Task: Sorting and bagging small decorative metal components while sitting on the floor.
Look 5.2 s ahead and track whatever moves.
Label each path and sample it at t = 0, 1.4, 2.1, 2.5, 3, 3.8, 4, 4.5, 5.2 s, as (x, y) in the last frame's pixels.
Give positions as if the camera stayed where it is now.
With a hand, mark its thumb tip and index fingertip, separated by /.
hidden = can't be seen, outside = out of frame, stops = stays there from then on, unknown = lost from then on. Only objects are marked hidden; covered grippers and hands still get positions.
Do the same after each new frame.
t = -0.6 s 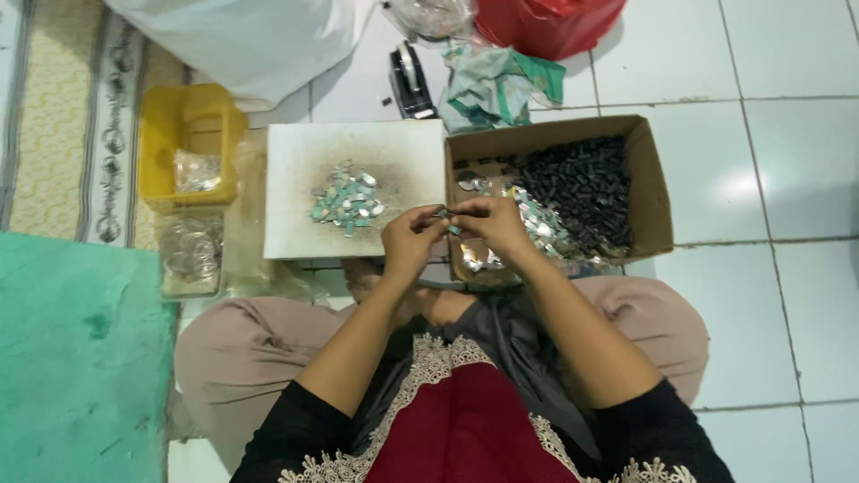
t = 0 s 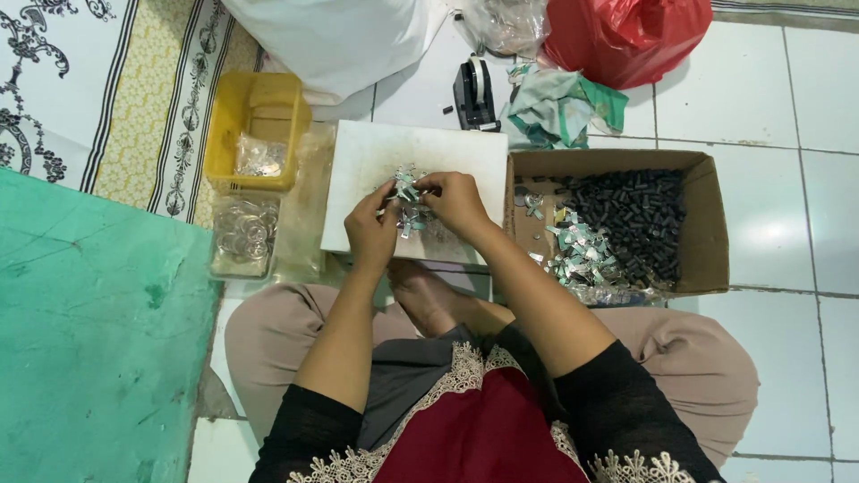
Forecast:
bunch of small silver and teal metal pieces: hidden hidden (557, 268) (561, 266) (563, 257) (565, 254) (562, 254) (566, 252) (444, 208)
left hand: (394, 203)/(392, 181) (541, 276)/(547, 254) (545, 282)/(549, 267) (557, 278)/(555, 269) (557, 255)/(559, 242) (564, 260)/(560, 242) (561, 263)/(560, 242) (568, 269)/(558, 240) (454, 221)/(440, 196)
right hand: (419, 198)/(413, 186) (566, 276)/(560, 256) (570, 275)/(564, 271) (567, 271)/(562, 262) (571, 253)/(571, 243) (575, 251)/(569, 242) (572, 257)/(569, 242) (573, 254)/(575, 242) (455, 210)/(455, 194)

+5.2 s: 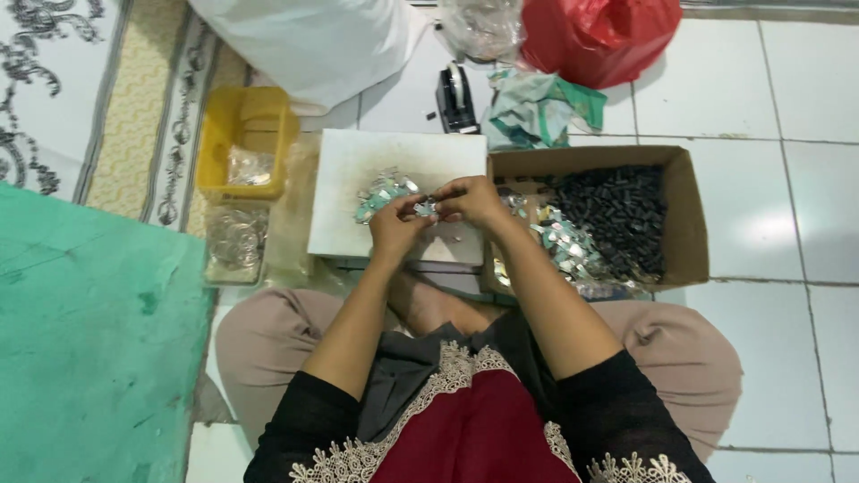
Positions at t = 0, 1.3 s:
left hand: (435, 220)/(421, 196) (300, 257)/(293, 250)
right hand: (436, 209)/(436, 194) (323, 262)/(318, 259)

